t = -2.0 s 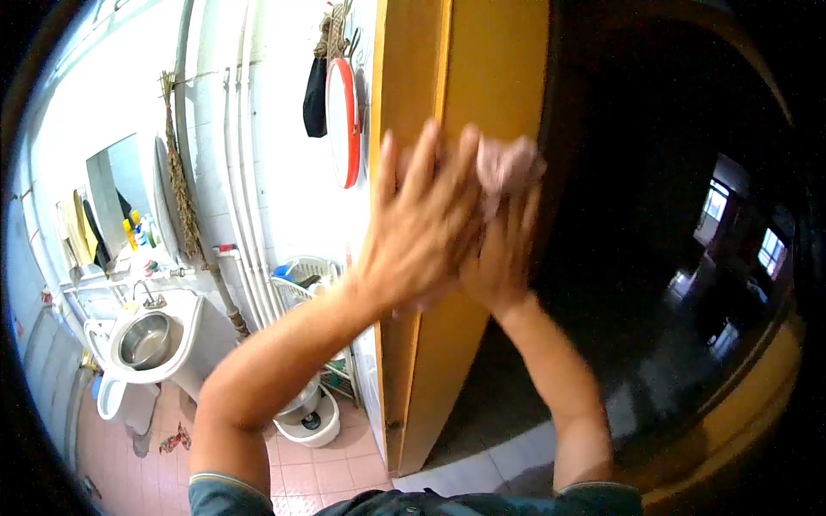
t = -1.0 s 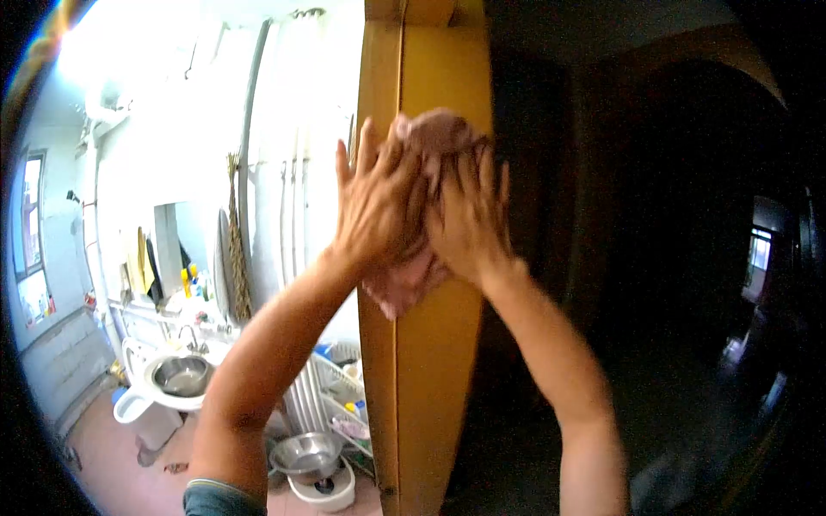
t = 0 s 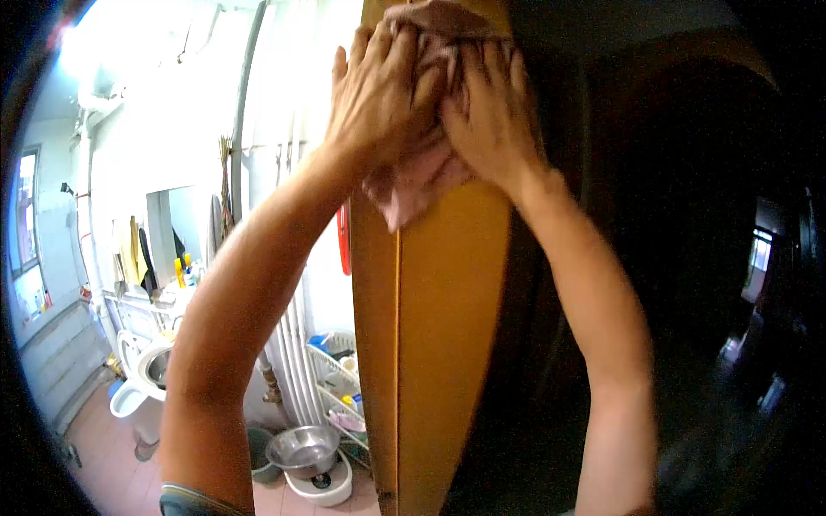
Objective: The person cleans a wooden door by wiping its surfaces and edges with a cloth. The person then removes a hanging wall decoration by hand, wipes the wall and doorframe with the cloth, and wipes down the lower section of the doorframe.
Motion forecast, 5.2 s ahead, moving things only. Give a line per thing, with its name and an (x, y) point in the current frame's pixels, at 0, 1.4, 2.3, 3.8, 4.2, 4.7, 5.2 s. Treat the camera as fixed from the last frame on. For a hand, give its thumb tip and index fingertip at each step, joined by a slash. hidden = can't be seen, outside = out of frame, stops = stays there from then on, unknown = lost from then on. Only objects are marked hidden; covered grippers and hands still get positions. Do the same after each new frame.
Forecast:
pink cloth: (436, 110) (420, 297) (433, 313) (420, 452) (405, 441) (397, 444) (450, 399)
left hand: (432, 63)/(414, 22) (430, 323)/(404, 256) (438, 274)/(425, 205) (407, 463)/(412, 437) (405, 449)/(393, 421) (396, 453)/(386, 423) (425, 417)/(434, 401)
right hand: (441, 94)/(460, 44) (418, 325)/(439, 265) (429, 287)/(458, 230) (401, 460)/(412, 430) (400, 453)/(417, 428) (387, 453)/(400, 434) (427, 409)/(451, 385)

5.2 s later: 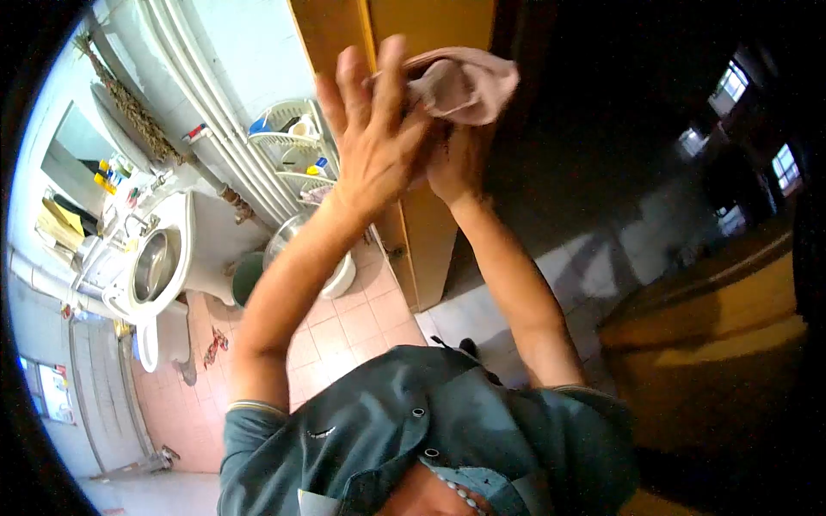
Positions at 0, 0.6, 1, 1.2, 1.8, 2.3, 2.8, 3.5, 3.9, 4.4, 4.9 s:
pink cloth: (452, 93) (462, 220) (373, 123) (390, 219) (380, 192) (383, 245) (397, 261) (400, 268) (404, 258) (416, 238) (430, 242)
left hand: (424, 124)/(431, 98) (420, 241)/(438, 222) (362, 173)/(350, 129) (388, 241)/(389, 212) (374, 229)/(376, 200) (381, 249)/(391, 238) (389, 262)/(403, 259) (385, 291)/(388, 276) (373, 267)/(378, 254) outside outside
right hand: (422, 115)/(446, 76) (421, 235)/(434, 208) (361, 169)/(388, 121) (389, 240)/(402, 209) (375, 215)/(382, 186) (378, 264)/(387, 241) (400, 268)/(390, 260) (385, 264)/(391, 259) (401, 254)/(402, 247) (418, 232)/(408, 222) (441, 227)/(436, 214)

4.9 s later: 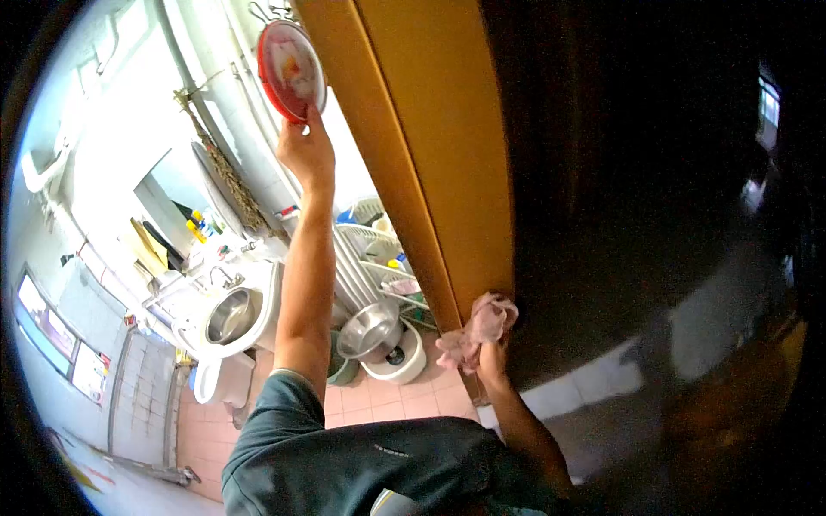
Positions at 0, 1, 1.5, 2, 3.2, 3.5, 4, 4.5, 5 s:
pink cloth: (479, 330) (475, 331) (473, 331) (471, 330) (479, 330) (499, 301) (426, 184) (404, 142) (484, 313)
round red mirror with kitten picture: (292, 72) (233, 70) (249, 75) (272, 64) (323, 61) (320, 76) stops
left hand: (311, 104)/(305, 101) (242, 102)/(240, 98) (231, 121)/(239, 111) (251, 109)/(259, 99) (325, 107)/(343, 99) (349, 166)/(358, 159) (399, 237)/(374, 210) (407, 260)/(389, 238) (413, 285)/(407, 265)
right hand: (489, 317)/(487, 306) (487, 314)/(481, 304) (481, 313)/(479, 306) (480, 312)/(478, 307) (485, 318)/(492, 310) (477, 298)/(487, 286) (393, 224)/(395, 181) (374, 164)/(390, 112) (475, 288)/(494, 272)

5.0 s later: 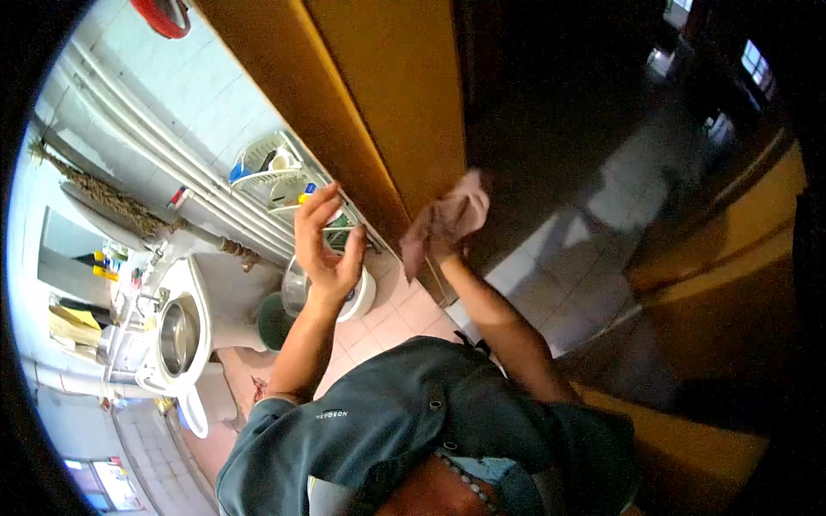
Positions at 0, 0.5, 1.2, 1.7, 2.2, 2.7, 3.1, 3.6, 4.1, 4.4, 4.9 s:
pink cloth: (448, 219) (448, 220) (159, 56) (139, 26) (167, 39) (173, 45) (183, 44) (189, 87) (158, 38) (242, 102) (255, 27)
round red mirror with kitten picture: (161, 13) (161, 13) (161, 13) (143, 3) hidden outside outside outside outside outside outside
left hand: (353, 218)/(337, 195) (357, 255)/(343, 233) (256, 196)/(242, 168) (180, 32)/(201, 16) (200, 22)/(212, 7) (196, 25)/(204, 13) (181, 32)/(177, 10) (197, 24)/(212, 10) (195, 23)/(210, 13) (189, 29)/(209, 13) (190, 65)/(214, 41)
right hand: (427, 194)/(443, 167) (415, 224)/(429, 208) (190, 75)/(107, 15) unknown

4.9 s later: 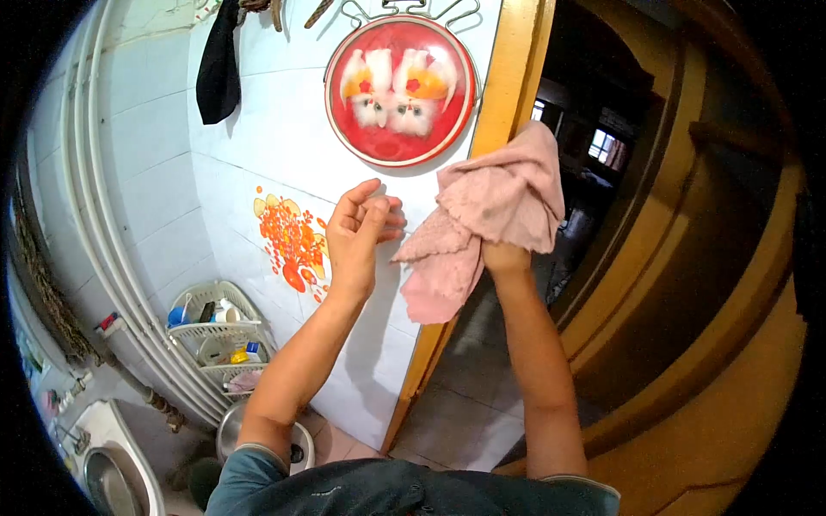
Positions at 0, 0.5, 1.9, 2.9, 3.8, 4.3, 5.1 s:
pink cloth: (488, 213) (479, 235) (453, 324) (435, 357) (416, 382) (422, 385) (421, 389)
left hand: (380, 196)/(377, 182) (414, 258)/(408, 234) (414, 329)/(401, 291) (415, 385)/(429, 372) (335, 466)/(333, 463) outside outside
right hand: (460, 202)/(479, 169) (453, 219)/(473, 184) (424, 304)/(437, 291) (405, 366)/(414, 361) (387, 385)/(396, 366) (397, 385)/(397, 377) (401, 384)/(406, 372)

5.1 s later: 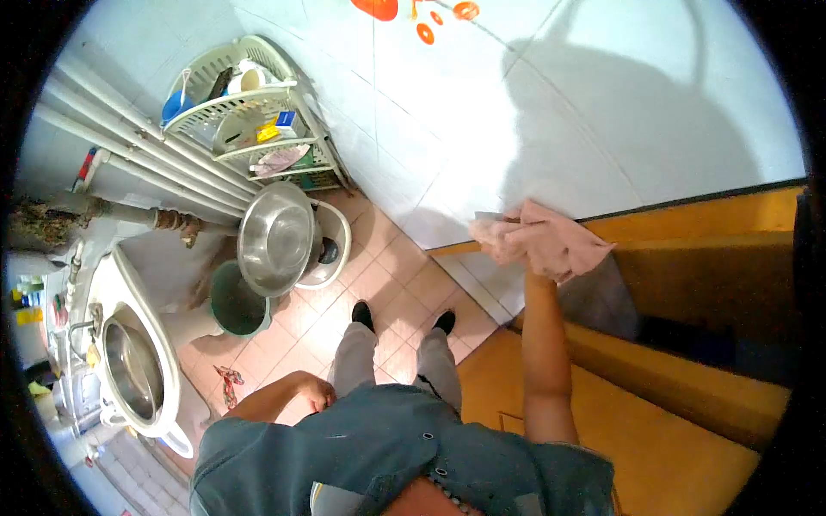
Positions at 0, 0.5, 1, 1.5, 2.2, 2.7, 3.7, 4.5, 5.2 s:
pink cloth: (542, 240) (511, 257) (464, 254) (439, 253) (435, 258) (445, 257) (446, 258) (445, 257) (438, 256)
left hand: (327, 406)/(333, 408) (423, 406)/(427, 401) (414, 319)/(418, 310) (432, 256)/(435, 254) (427, 248)/(433, 251) (434, 254)/(440, 256) (426, 270)/(428, 259) (433, 258)/(437, 258) (438, 262)/(440, 261)
right hand: (511, 216)/(531, 207) (486, 245)/(500, 235) (446, 251)/(455, 240) (420, 245)/(427, 235) (426, 249)/(428, 248) (434, 252)/(434, 248) (452, 276)/(457, 263) (437, 254)/(437, 251) (443, 247)/(438, 251)

